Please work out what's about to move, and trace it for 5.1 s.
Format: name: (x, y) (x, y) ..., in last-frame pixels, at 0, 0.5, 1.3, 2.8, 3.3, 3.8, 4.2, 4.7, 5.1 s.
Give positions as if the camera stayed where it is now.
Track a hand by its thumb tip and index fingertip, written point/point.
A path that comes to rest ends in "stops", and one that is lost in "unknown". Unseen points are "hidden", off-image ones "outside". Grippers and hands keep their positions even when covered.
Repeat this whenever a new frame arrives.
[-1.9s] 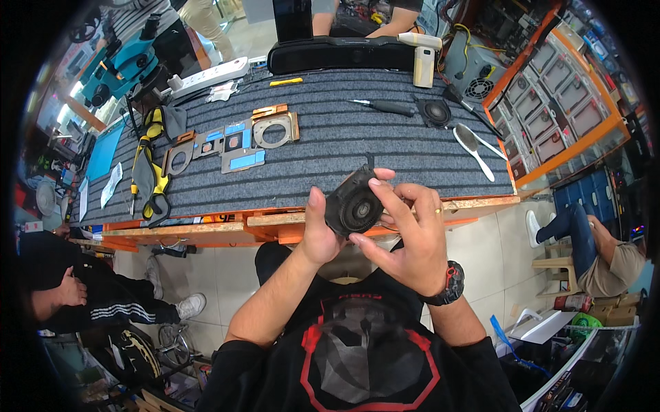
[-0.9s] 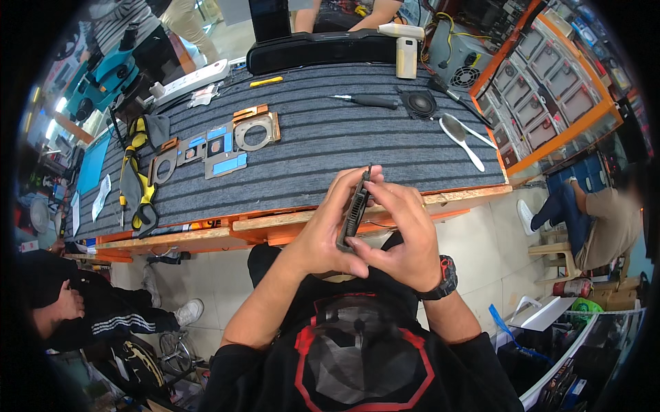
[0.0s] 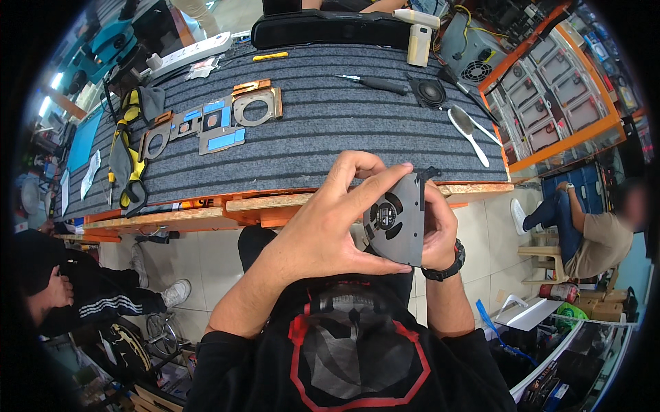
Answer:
black laptop cooling fan: (396, 218) (395, 221) (368, 186) (355, 165) stops
left hand: (398, 272)/(412, 171) (390, 274)/(404, 176) (351, 190)/(340, 175) (340, 165)/(322, 153) stops
right hand: (380, 252)/(400, 187) (388, 256)/(396, 188) (381, 194)/(397, 173) (372, 167)/(383, 154) stops

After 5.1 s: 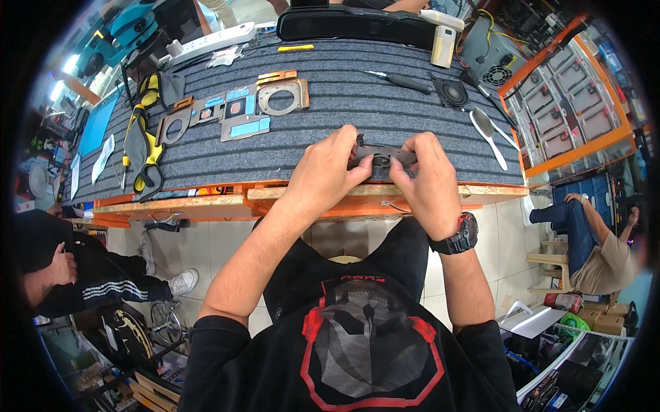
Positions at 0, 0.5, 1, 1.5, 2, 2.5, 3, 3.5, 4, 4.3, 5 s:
black laptop cooling fan: (382, 159) (359, 138) (366, 158) (363, 155) (354, 156) (353, 155) (366, 150) (370, 150) (386, 152) (392, 145) (391, 144)
left hand: (368, 161)/(350, 146) (350, 148)/(333, 141) (360, 164)/(349, 139) (349, 162)/(338, 136) (343, 164)/(330, 142) (342, 160)/(329, 141) (351, 152)/(347, 133) (354, 153)/(354, 133) (361, 153)/(362, 134) (365, 152)/(366, 132) (366, 151)/(366, 132)
right hand: (398, 162)/(409, 151) (395, 159)/(409, 121) (383, 173)/(386, 142) (386, 163)/(391, 135) (378, 164)/(384, 145) (378, 162)/(388, 151) (377, 156)/(392, 151) (376, 156)/(392, 154) (386, 157)/(400, 153) (393, 152)/(408, 151) (391, 151)/(407, 150)

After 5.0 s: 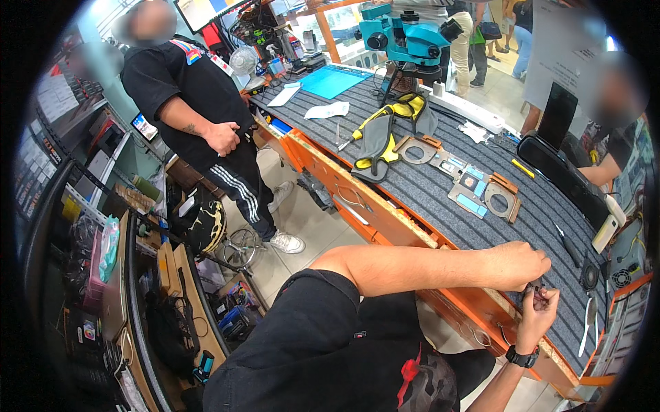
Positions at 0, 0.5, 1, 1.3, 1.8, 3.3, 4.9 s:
black laptop cooling fan: (536, 286) (532, 286) (525, 285) (512, 294) (503, 322) (482, 333) (486, 327)
left hand: (522, 279)/(532, 267) (525, 280)/(534, 268) (518, 276)/(527, 264) (502, 293)/(514, 280) (472, 330)/(509, 295) (468, 363)/(515, 305) (478, 331)/(483, 323)
right hand: (530, 291)/(540, 298) (531, 293)/(539, 299) (524, 288)/(533, 294) (511, 311)/(523, 306) (502, 348)/(515, 342) (478, 348)/(490, 330) (486, 337)/(492, 330)

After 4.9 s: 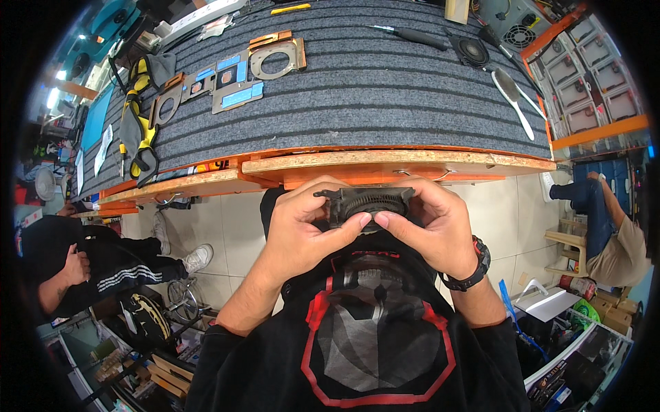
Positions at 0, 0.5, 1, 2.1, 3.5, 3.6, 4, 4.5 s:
black laptop cooling fan: (369, 206) (371, 208) (371, 241) (337, 189) (332, 169) (338, 179) (354, 201) (354, 192)
white oval-headed brush: (513, 99) (513, 99) (513, 99) (513, 99) (518, 120) (507, 141) (417, 175) (410, 160)
left hand: (363, 219)/(360, 204) (364, 228)/(361, 205) (361, 246)/(366, 223) (262, 162)/(365, 152) (268, 134)/(361, 131) (320, 170)/(361, 131) (361, 230)/(378, 153) (356, 212)/(380, 145)
right hand: (380, 218)/(384, 201) (381, 225)/(385, 201) (381, 241)/(380, 220) (380, 225)/(392, 214) (529, 130)/(518, 127) (512, 146)/(506, 132) (431, 176)/(428, 162) (420, 176)/(418, 162)

